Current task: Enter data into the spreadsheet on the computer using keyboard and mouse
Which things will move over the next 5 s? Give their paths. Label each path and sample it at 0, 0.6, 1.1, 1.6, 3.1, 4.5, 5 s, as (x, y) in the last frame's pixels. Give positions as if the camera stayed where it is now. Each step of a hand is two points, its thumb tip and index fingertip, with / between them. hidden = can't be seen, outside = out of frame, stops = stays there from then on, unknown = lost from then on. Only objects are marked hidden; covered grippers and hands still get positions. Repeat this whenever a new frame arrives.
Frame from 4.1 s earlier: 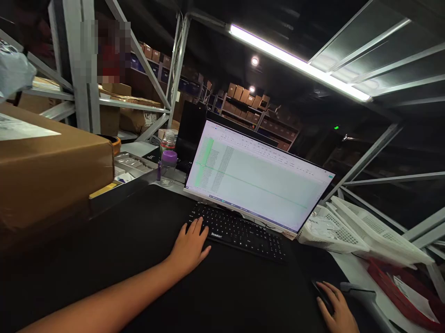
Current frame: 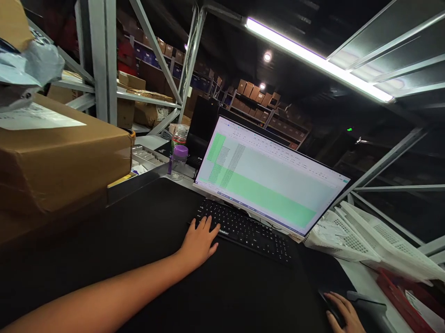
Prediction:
black computer mouse: hidden (333, 307) (335, 310) (333, 304) (336, 297) stops
left hand: (214, 241)/(219, 224) (213, 240)/(217, 223) (218, 236)/(214, 217) (215, 234)/(215, 218) (210, 230)/(210, 214) unknown

